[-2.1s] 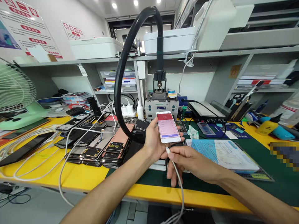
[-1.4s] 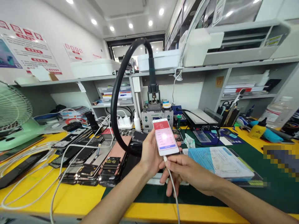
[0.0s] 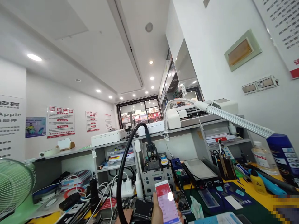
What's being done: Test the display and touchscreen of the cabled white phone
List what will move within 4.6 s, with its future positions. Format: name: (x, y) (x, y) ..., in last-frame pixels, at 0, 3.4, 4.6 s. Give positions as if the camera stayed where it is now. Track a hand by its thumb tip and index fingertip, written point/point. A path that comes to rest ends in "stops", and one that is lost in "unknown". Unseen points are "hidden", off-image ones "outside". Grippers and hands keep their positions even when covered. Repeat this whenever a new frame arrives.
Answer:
white smartphone with lit screen: (168, 205) (169, 202) (174, 208)
left hand: (161, 186)/(166, 183) (160, 192)/(175, 195) (169, 212)/(178, 202)
right hand: (134, 199)/(130, 204) outside (181, 211)/(171, 204)

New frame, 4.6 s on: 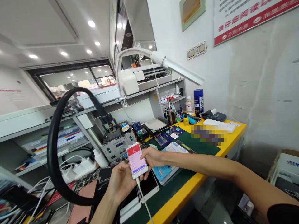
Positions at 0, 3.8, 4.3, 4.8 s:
left hand: (132, 165)/(140, 154) (106, 159)/(115, 153) (106, 160)/(115, 155) (104, 162)/(113, 157)

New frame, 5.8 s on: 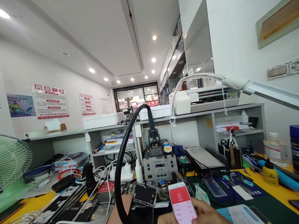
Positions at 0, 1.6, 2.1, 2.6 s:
white smartphone with lit screen: (183, 206) (184, 206) (184, 208) (187, 214)

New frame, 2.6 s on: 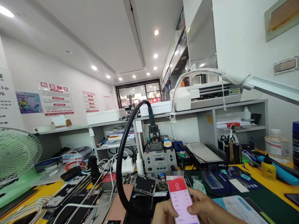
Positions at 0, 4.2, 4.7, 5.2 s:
white smartphone with lit screen: (182, 202) (193, 199) (190, 199) (186, 203)
right hand: (191, 214)/(176, 198) (199, 189)/(180, 186) (194, 196)/(179, 184) (193, 209)/(179, 189)

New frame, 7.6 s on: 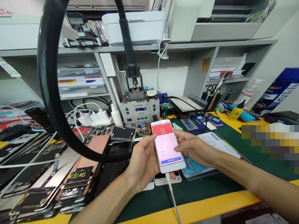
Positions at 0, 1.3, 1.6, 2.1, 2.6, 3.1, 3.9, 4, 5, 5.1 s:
left hand: (157, 135)/(172, 130) (158, 134)/(176, 133) (159, 135)/(176, 132) (156, 133)/(173, 132) (159, 135)/(175, 132) (158, 134)/(174, 133) (164, 139)/(173, 138) (166, 140)/(173, 139) (159, 136)/(173, 133) (160, 136)/(173, 133)
right hand: (175, 150)/(161, 134) (172, 128)/(160, 133) (171, 130)/(161, 136) (175, 153)/(161, 135) (174, 155)/(161, 136) (173, 144)/(161, 134) (174, 144)/(161, 136) (173, 144)/(161, 136) (173, 138)/(161, 132) (173, 146)/(161, 134)

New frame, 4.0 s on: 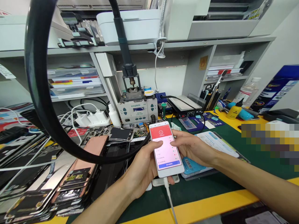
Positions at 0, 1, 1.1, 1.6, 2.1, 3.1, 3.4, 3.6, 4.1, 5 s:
left hand: (163, 140)/(171, 139) (156, 136)/(170, 133) (156, 137)/(170, 133) (156, 137)/(171, 133) (157, 136)/(172, 133) (159, 137)/(174, 138) (157, 135)/(174, 138) (158, 136)/(173, 135) (158, 136)/(173, 135) (158, 137)/(170, 133)
right hand: (170, 144)/(158, 136) (170, 138)/(158, 133) (170, 146)/(158, 134) (170, 152)/(158, 136) (171, 154)/(158, 137) (169, 135)/(158, 135) (174, 149)/(159, 136) (172, 142)/(159, 134) (172, 159)/(158, 137) (170, 138)/(157, 133)

